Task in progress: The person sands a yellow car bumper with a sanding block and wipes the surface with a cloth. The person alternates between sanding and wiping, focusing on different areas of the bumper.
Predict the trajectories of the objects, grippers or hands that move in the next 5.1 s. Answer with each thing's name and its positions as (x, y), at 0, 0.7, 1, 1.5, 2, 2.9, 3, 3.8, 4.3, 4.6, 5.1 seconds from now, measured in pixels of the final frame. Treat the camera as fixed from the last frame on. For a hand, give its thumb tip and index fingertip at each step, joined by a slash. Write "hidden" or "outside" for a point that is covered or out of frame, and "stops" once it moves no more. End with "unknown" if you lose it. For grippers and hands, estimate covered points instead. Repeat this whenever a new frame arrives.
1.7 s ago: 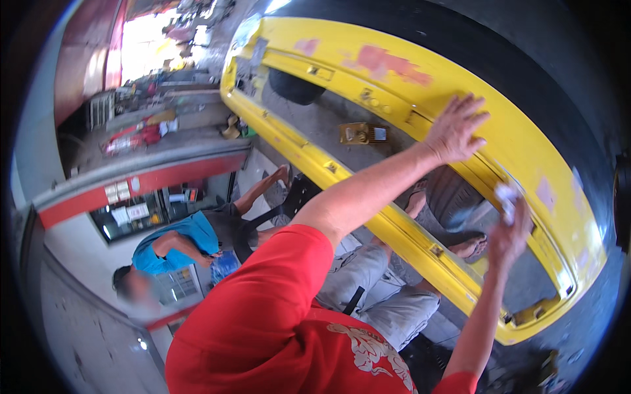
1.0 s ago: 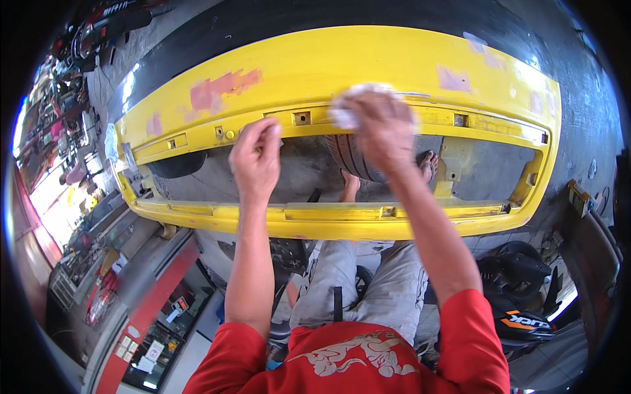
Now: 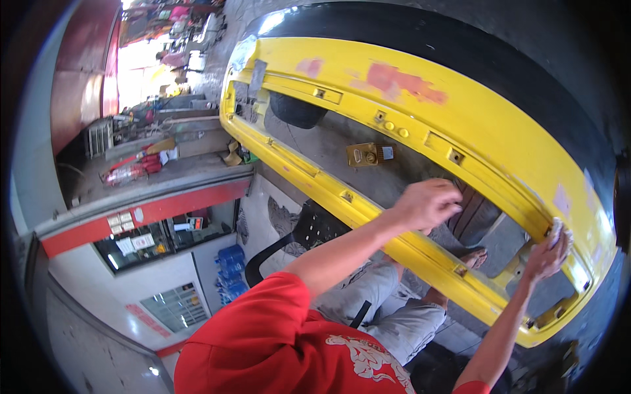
crumpled white cloth: (557, 232) (502, 153) (559, 217) (528, 176) (507, 156) (580, 250) (582, 255) (552, 322) (581, 296) (542, 327) (544, 327)
left hand: (456, 208)/(453, 201) (376, 191)/(370, 187) (378, 192)/(372, 189) (379, 194)/(372, 191) (380, 194)/(374, 191) (401, 176)/(398, 161) (443, 165)/(442, 142) (514, 152)/(512, 119) (516, 155)/(516, 122) stops
right hand: (555, 232)/(560, 222) (481, 158)/(500, 150) (544, 211)/(565, 210) (515, 184)/(539, 169) (492, 163)/(515, 153) (570, 245)/(584, 247) (574, 249)/(587, 252) (553, 313)/(553, 321) (573, 296)/(582, 295) (536, 327)/(551, 320) (542, 327)/(553, 321)

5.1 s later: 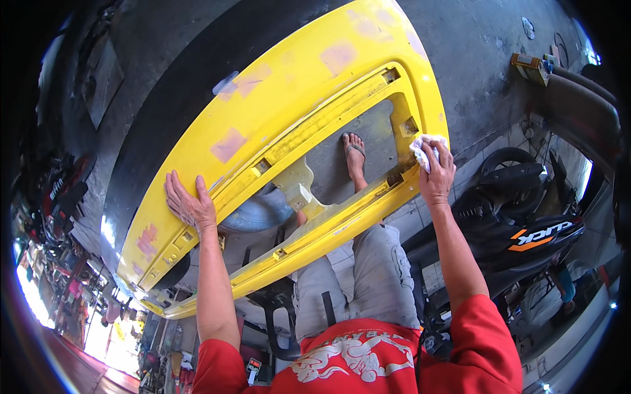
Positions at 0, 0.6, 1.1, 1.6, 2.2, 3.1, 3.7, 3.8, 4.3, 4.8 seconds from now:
crumpled white cloth: (425, 151) (415, 82) (413, 80) (433, 109) (436, 165) (411, 192) (427, 171) (444, 148) (430, 173) (435, 168)
right hand: (424, 153)/(424, 135) (407, 85)/(422, 86) (408, 89)/(418, 85) (418, 110)/(437, 110) (425, 159)/(438, 159) (417, 186)/(417, 171) (429, 175)/(430, 161) (433, 155)/(441, 148) (421, 170)/(434, 165) (426, 166)/(435, 161)

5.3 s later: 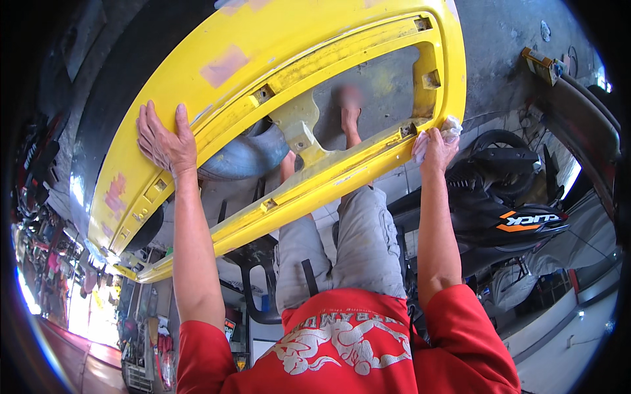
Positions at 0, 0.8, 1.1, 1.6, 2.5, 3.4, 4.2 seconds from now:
crumpled white cloth: (442, 133) (413, 152) (439, 119) (396, 158) (421, 148) (408, 140) (431, 151)
right hand: (432, 127)/(444, 125) (411, 154)/(419, 139) (440, 125)/(441, 108) (402, 167)/(403, 147) (421, 134)/(432, 135) (414, 133)/(429, 144) (429, 138)/(432, 135)

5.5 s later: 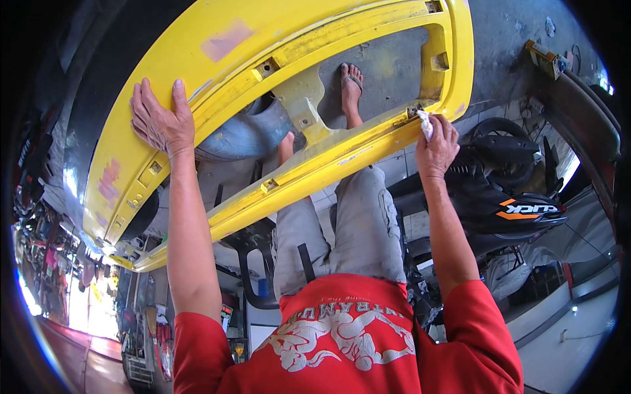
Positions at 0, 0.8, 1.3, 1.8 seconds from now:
crumpled white cloth: (426, 125) (418, 120) stops
right hand: (424, 130)/(430, 116) (403, 132)/(422, 114) stops

